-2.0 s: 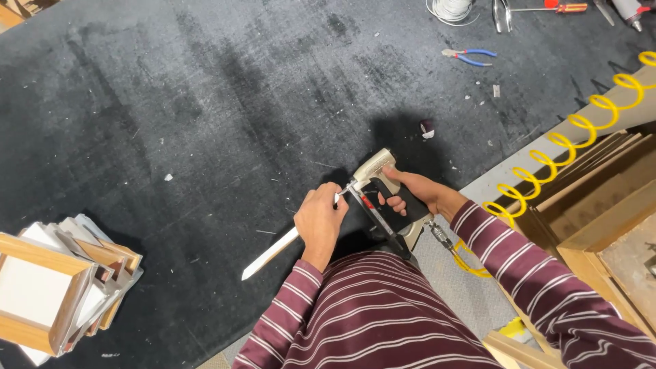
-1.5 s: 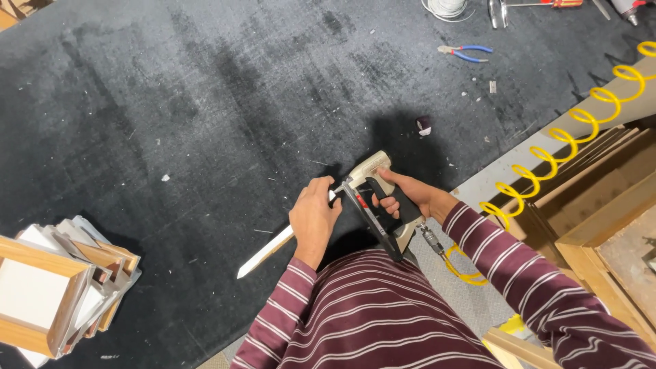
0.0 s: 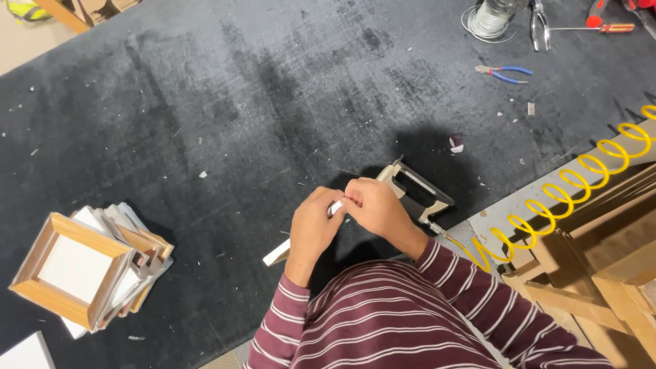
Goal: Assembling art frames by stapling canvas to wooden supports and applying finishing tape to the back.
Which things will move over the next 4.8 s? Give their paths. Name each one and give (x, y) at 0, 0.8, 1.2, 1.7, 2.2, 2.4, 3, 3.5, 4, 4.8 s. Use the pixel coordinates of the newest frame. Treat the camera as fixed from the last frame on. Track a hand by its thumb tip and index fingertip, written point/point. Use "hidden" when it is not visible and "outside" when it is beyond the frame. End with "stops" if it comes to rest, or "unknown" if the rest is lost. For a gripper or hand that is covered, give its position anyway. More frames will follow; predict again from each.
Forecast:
pneumatic staple gun: (415, 195) (415, 195) (409, 193) (393, 187) (404, 209) (403, 211) (400, 213) (400, 217) (400, 217) (422, 177)
white canvas on light wood frame: (302, 234) (305, 242) (305, 244) (301, 241) (304, 239) (302, 239) (303, 238) (302, 238) (302, 237) (327, 228)
left hand: (346, 209)/(346, 199) (351, 210)/(347, 210) (350, 207)/(348, 215) (347, 207)/(341, 204) (347, 204)/(344, 208) (347, 207)/(345, 205) (348, 205)/(348, 201) (350, 207)/(348, 204) (350, 217)/(341, 192) (303, 252)/(299, 238)
right hand: (343, 202)/(352, 204) (347, 210)/(345, 209) (371, 201)/(382, 182) (396, 199)/(398, 183) (394, 185)/(395, 213) (392, 184)/(393, 214) (391, 185)/(393, 215) (393, 187)/(392, 219) (390, 189)/(389, 219) (400, 191)/(412, 168)

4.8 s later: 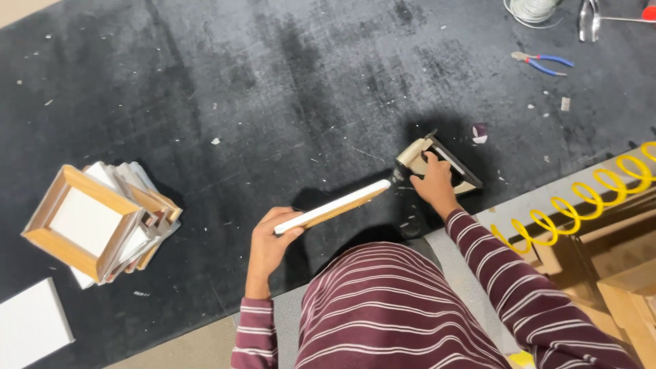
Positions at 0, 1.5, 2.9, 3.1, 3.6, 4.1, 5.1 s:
pneumatic staple gun: (436, 165) (438, 167) (434, 166) (427, 180) (428, 209) (423, 213) (433, 166)
white canvas on light wood frame: (333, 207) (319, 224) (317, 224) (317, 222) (318, 221) (316, 221) (350, 205)
left hand: (307, 229)/(304, 215) (374, 195)/(372, 197) (374, 195)/(373, 201) (374, 196)/(370, 198) (373, 195)/(368, 197) (376, 202)/(376, 184) (330, 226)/(329, 206)
right hand: (411, 177)/(426, 154) (373, 197)/(372, 195) (415, 182)/(425, 157) (421, 165)/(432, 189) (424, 181)/(420, 210) (418, 185)/(414, 214) (416, 177)/(430, 155)

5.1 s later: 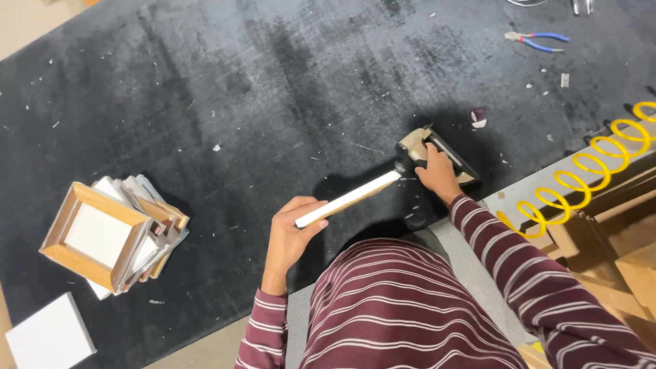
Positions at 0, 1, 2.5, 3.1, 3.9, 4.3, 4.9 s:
white canvas on light wood frame: (348, 200) (329, 217) (333, 222) (337, 225) (339, 229) (337, 228) (330, 227)
left hand: (329, 223)/(327, 203) (370, 200)/(373, 188) (378, 189)/(379, 193) (385, 193)/(383, 196) (383, 197)/(383, 194) (384, 199)/(386, 197) (380, 193)/(380, 196)
right hand: (416, 167)/(428, 144) (378, 187)/(388, 193) (381, 192)/(383, 193) (390, 194)/(391, 186) (382, 198)/(381, 191) (379, 199)/(377, 191) (413, 179)/(417, 148)

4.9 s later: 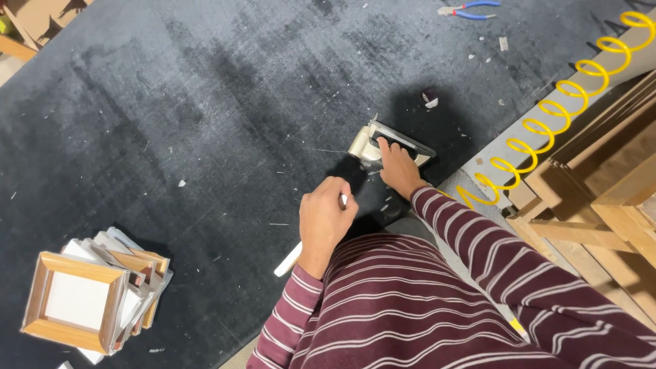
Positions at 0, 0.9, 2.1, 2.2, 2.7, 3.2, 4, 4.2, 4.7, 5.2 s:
pneumatic staple gun: (390, 149) (407, 195) (410, 201) (410, 202) (410, 202) (408, 203) (399, 140) stops
white canvas on light wood frame: (305, 243) (313, 237) (310, 242) (310, 242) (310, 241) (313, 241) (297, 229) (290, 233) (293, 234) (310, 257)
left hand: (348, 198)/(348, 201) (354, 205)/(350, 196) (353, 205)/(350, 206) (353, 205)/(350, 207) (353, 206)/(350, 207) (360, 214)/(354, 189) (284, 256)/(278, 243) (277, 262)/(275, 250) (257, 264)/(270, 244) (310, 286)/(310, 272)
right hand: (385, 171)/(382, 140) (404, 172)/(416, 195) (406, 176)/(411, 203) (406, 176)/(410, 204) (408, 177)/(406, 207) (407, 177)/(412, 206) (386, 157)/(392, 131) (355, 170)/(349, 163) (348, 191)/(339, 190) (358, 217)/(344, 204)

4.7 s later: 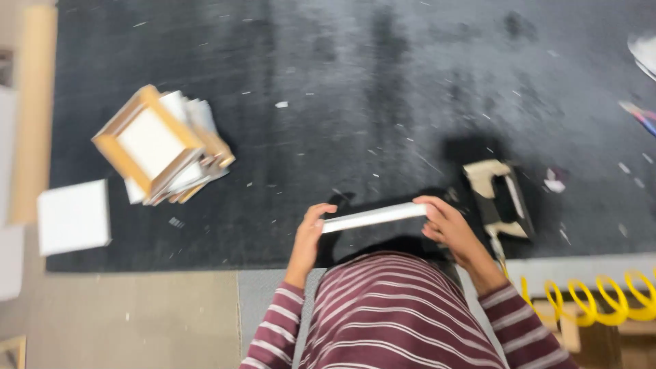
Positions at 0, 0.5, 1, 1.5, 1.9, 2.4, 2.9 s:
white canvas on light wood frame: (374, 217) (369, 242) (266, 217) (89, 150) (93, 146) (108, 158) (95, 178)
left hand: (320, 218)/(336, 209) (337, 264)/(343, 252) (275, 270)/(276, 257) (119, 197)/(121, 188) (132, 179)/(133, 177) (145, 185)/(160, 189) (222, 287)/(227, 299)
right hand: (429, 211)/(418, 202) (425, 238)/(417, 218) (362, 188)/(360, 166) (300, 193)/(301, 181) (279, 197)/(279, 188) (292, 208)/(291, 199) (291, 264)/(285, 259)

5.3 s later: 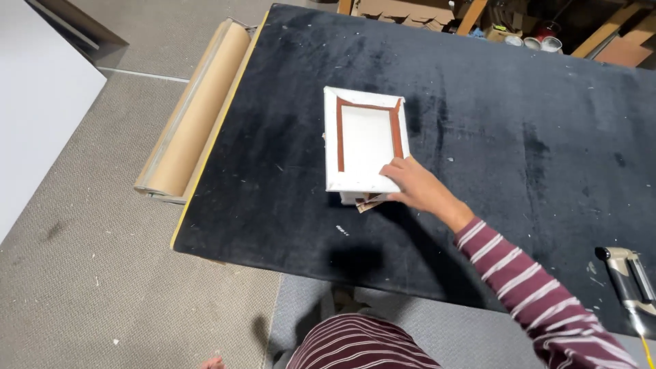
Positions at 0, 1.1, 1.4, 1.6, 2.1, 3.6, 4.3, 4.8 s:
left hand: (226, 354)/(228, 349) (271, 368)/(276, 363) outside outside outside outside outside outside
right hand: (387, 199)/(381, 179) (431, 168)/(423, 149) (402, 202)/(406, 187) (400, 197)/(403, 190) (390, 196)/(394, 199) unknown

